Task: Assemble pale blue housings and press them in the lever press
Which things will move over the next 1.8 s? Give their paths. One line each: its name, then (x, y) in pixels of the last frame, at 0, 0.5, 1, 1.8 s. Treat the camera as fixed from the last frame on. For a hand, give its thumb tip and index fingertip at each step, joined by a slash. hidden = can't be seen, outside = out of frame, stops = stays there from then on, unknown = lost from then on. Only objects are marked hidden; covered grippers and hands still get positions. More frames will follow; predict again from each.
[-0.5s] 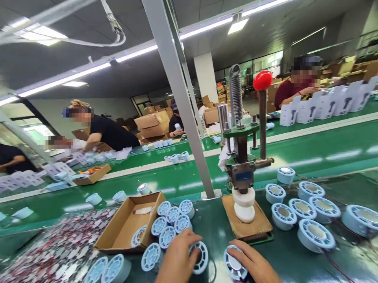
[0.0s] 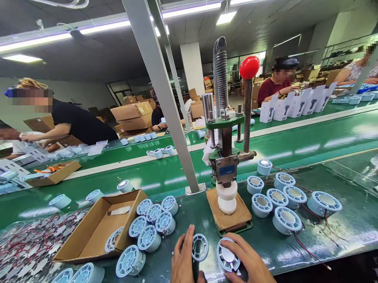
pale blue slotted ring cover: (199, 247) (197, 235) (215, 251) (214, 250)
pale blue housing with silver disc: (229, 255) (229, 255) (216, 256) (216, 255)
left hand: (195, 274)/(192, 230) (197, 246)/(197, 224) (214, 265)/(205, 230) (218, 257)/(209, 232)
right hand: (234, 272)/(221, 246) (235, 271)/(221, 245) (225, 270)/(214, 228) (229, 270)/(208, 235)

